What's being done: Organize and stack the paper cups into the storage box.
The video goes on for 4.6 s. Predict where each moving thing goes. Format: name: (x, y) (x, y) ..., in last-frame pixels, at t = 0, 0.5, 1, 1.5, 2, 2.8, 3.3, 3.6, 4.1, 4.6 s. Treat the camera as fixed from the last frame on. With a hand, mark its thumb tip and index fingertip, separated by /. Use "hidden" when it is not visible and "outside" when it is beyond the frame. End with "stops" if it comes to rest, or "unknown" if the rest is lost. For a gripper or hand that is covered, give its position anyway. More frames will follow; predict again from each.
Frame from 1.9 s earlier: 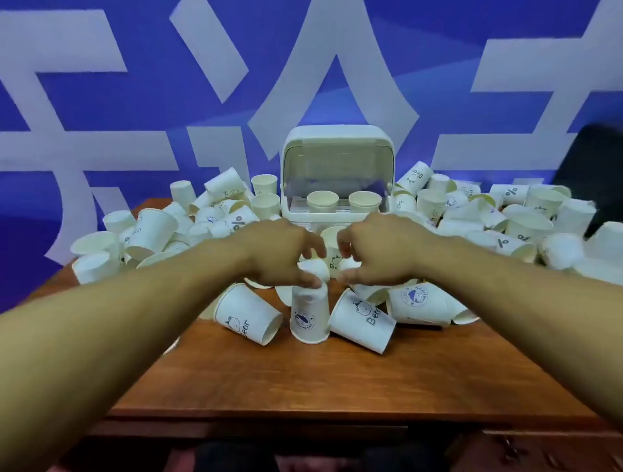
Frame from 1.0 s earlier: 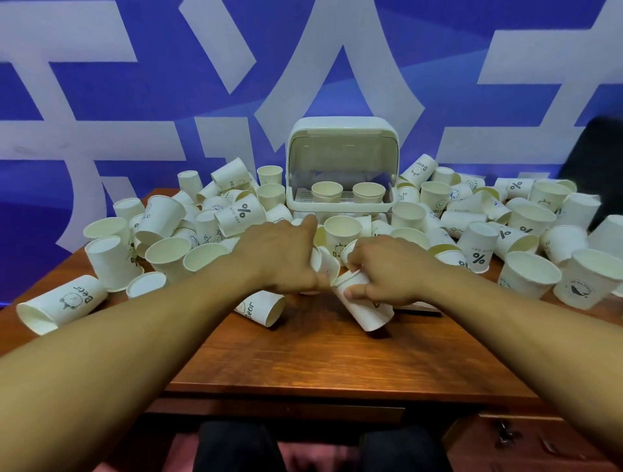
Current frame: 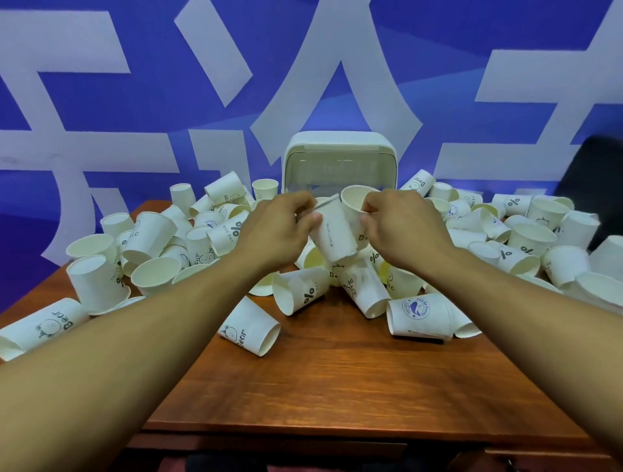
white paper cup with blue round logo: (334, 229) (320, 171) (327, 178) (332, 202) (332, 205) (328, 205) stops
white Bear paper cup: (357, 209) (371, 166) (363, 186) (352, 205) (351, 206) (360, 207) stops
white paper cup with small print: (149, 236) (149, 236) (149, 236) (149, 236) (149, 236) hidden hidden (150, 239) (155, 239) (167, 224)
white paper cup with percent sign: (230, 232) (230, 232) (230, 232) (230, 232) (230, 232) (230, 232) (238, 234) (226, 230) (222, 207) (244, 189)
left hand: (317, 210)/(316, 212) (318, 171)/(323, 164) (325, 183)/(328, 182) (324, 209)/(330, 211) (328, 213)/(330, 217) (224, 184)/(226, 181) (158, 219)/(159, 215) (142, 225)/(147, 217) (159, 222)/(167, 205) (159, 205)/(169, 199)
right hand: (362, 212)/(367, 216) (373, 155)/(377, 159) (363, 181)/(368, 185) (357, 209)/(359, 212) (355, 207)/(358, 215) (262, 200)/(265, 191) (230, 221)/(250, 221) (218, 217)/(224, 203) (211, 194)/(213, 184) (236, 176)/(241, 168)

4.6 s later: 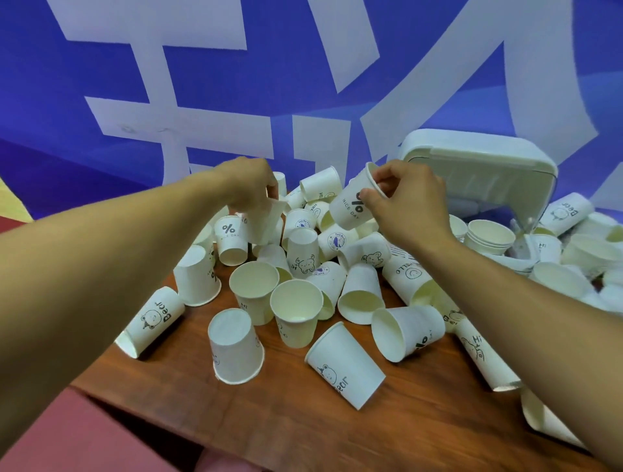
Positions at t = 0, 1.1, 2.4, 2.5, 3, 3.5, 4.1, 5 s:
white paper cup with small print: (263, 220) (460, 187) (456, 226) (456, 225) hidden hidden hidden (446, 224)
white paper cup with percent sign: (356, 199) (517, 196) (481, 231) (480, 230) hidden hidden hidden (486, 231)
white paper cup with black drawing: (321, 184) (321, 184) (321, 184) (321, 184) (321, 184) (321, 184) (315, 182) (287, 174)
left hand: (264, 203)/(273, 197) (464, 171)/(461, 167) (447, 224)/(453, 230) (445, 224)/(450, 230) (414, 190)/(406, 183) (268, 160)/(262, 159) (252, 190)/(248, 189) (268, 197)/(264, 191)
right hand: (361, 189)/(368, 179) (529, 188)/(523, 187) (488, 237)/(481, 246) (487, 236)/(478, 244) (430, 201)/(432, 195) (337, 173)/(346, 168) (315, 181)/(342, 167) (300, 171)/(304, 169)

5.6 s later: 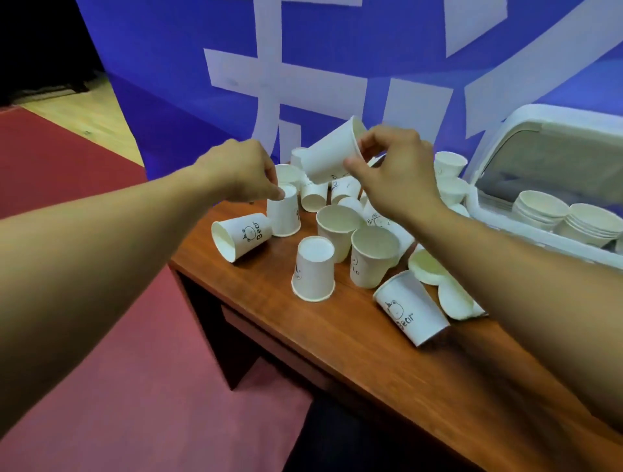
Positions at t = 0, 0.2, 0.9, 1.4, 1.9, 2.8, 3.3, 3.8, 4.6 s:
white Bear paper cup: (241, 236) (241, 236) (255, 232) (323, 128) (549, 144) (573, 181) (572, 193) (560, 205) (543, 202)
white paper cup with black drawing: (333, 152) (299, 176) (276, 199) (377, 126) outside (608, 199) (590, 213) (593, 212) (601, 217)
left hand: (285, 191)/(274, 188) (267, 207)/(257, 204) (254, 222)/(239, 217) (316, 112)/(316, 94) (553, 132)/(554, 125) (575, 168)/(581, 168) (569, 186)/(577, 186) (546, 198)/(553, 209) (516, 217)/(511, 204)
right hand: (349, 154)/(350, 148) (315, 180)/(317, 172) (289, 202)/(291, 198) (396, 129)/(398, 131) outside (622, 206)/(615, 204) (588, 217)/(593, 231) (593, 217)/(594, 231) (563, 223)/(567, 215)

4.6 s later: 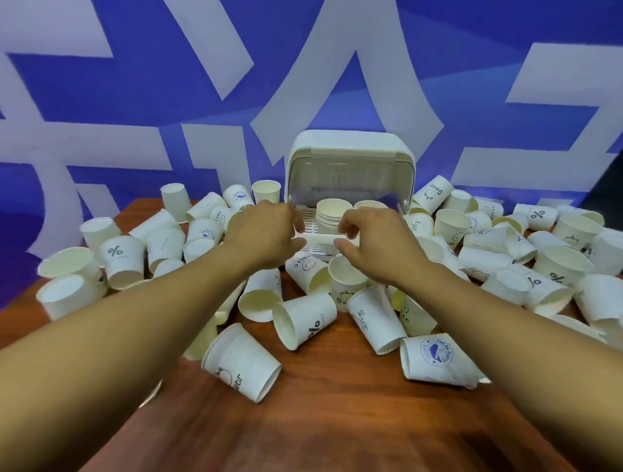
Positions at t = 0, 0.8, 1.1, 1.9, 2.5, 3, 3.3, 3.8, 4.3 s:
white Bear paper cup: (241, 362) (255, 368) (254, 372) (264, 305) (332, 190) (335, 175) (337, 185) (344, 200) (342, 202)
white paper cup with percent sign: (305, 319) (288, 332) (288, 326) (307, 254) (374, 182) (372, 182) (370, 188) (364, 203) (361, 209)
left hand: (308, 237)/(303, 226) (248, 324)/(239, 313) (250, 331)/(246, 313) (262, 276)/(265, 260) (315, 177)/(321, 176) (322, 178)/(328, 167) (328, 187)/(333, 178) (336, 200)/(342, 195) (331, 201)/(338, 201)
right hand: (334, 236)/(338, 226) (289, 348)/(276, 334) (289, 332)/(286, 327) (308, 265)/(305, 254) (379, 182)/(382, 180) (376, 184)/(379, 183) (367, 193)/(370, 196) (371, 204)/(369, 204) (369, 220)/(370, 224)

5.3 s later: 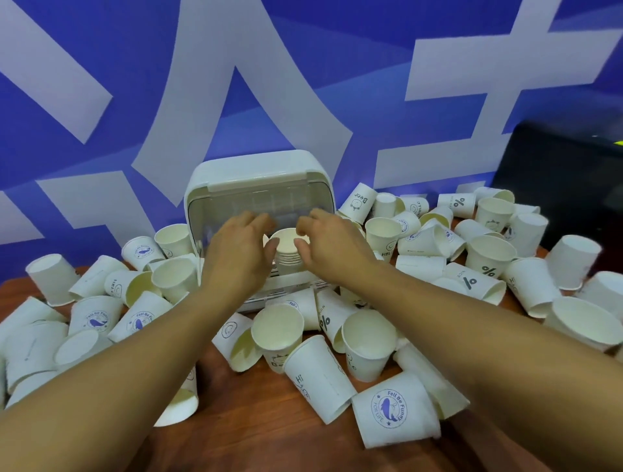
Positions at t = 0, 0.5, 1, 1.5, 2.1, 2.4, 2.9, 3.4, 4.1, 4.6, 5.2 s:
white Bear paper cup: (357, 203) (357, 203) (365, 208) (375, 198) (387, 184) (394, 177) (399, 159) (336, 177) (272, 205) (234, 207) (247, 228)
white paper cup with blue round logo: (421, 243) (421, 243) (424, 243) (422, 244) (411, 237) (414, 224) (420, 191) (387, 185) (328, 174) (284, 207) (280, 228)
left hand: (277, 235)/(273, 224) (370, 197)/(371, 188) (369, 195)/(374, 183) (373, 200)/(367, 192) (377, 205)/(376, 182) (392, 188)/(383, 163) (401, 183)/(376, 167) (355, 190)/(349, 130) (256, 187)/(256, 183) (235, 196)/(232, 190) (249, 231)/(255, 224)
right hand: (296, 236)/(300, 231) (424, 202)/(430, 197) (427, 225)/(441, 217) (422, 227)/(433, 219) (417, 217)/(415, 207) (420, 210)/(414, 197) (429, 196)/(418, 183) (390, 203)/(372, 182) (317, 199)/(299, 176) (289, 193)/(285, 179) (285, 224)/(271, 220)

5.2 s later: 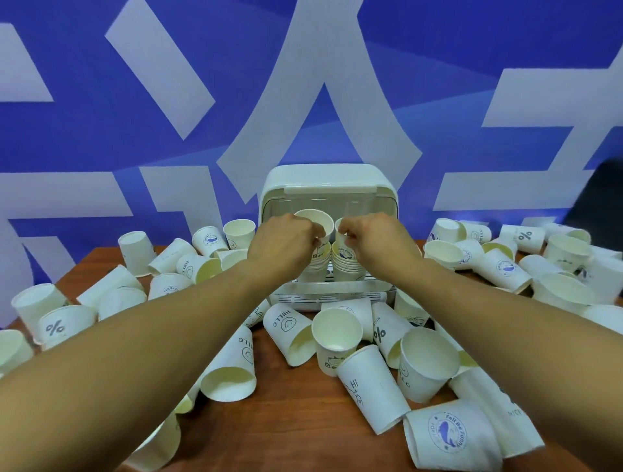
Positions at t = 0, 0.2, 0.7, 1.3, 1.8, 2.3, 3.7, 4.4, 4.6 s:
white Bear paper cup: (316, 232) (320, 244) (319, 248) (311, 251) (311, 251) (311, 251) (311, 251) hidden hidden
white paper cup with blue round logo: (345, 236) (344, 244) (342, 250) (352, 251) (352, 251) (352, 251) (352, 251) hidden hidden
white paper cup with Hi lettering: (373, 388) (373, 388) (373, 388) (373, 388) (380, 385) (390, 390) (313, 217) (313, 234) (317, 241)
white paper cup with blue whale logo: (453, 436) (453, 436) (453, 436) (453, 436) (445, 437) (455, 437) (355, 218) (345, 236) (345, 246)
left hand: (318, 235)/(323, 229) (312, 248)/(322, 247) (311, 260)/(324, 246) (370, 376)/(367, 356) (387, 396)/(371, 368) (406, 401)/(388, 379) (313, 214)/(312, 212) (310, 232)/(308, 231) (305, 242)/(310, 246)
right hand: (352, 233)/(339, 227) (356, 245)/(336, 240) (352, 263)/(342, 266) (385, 372)/(389, 342) (455, 443)/(470, 424) (462, 443)/(485, 422) (368, 221)/(367, 218) (360, 241)/(352, 235) (361, 253)/(350, 249)

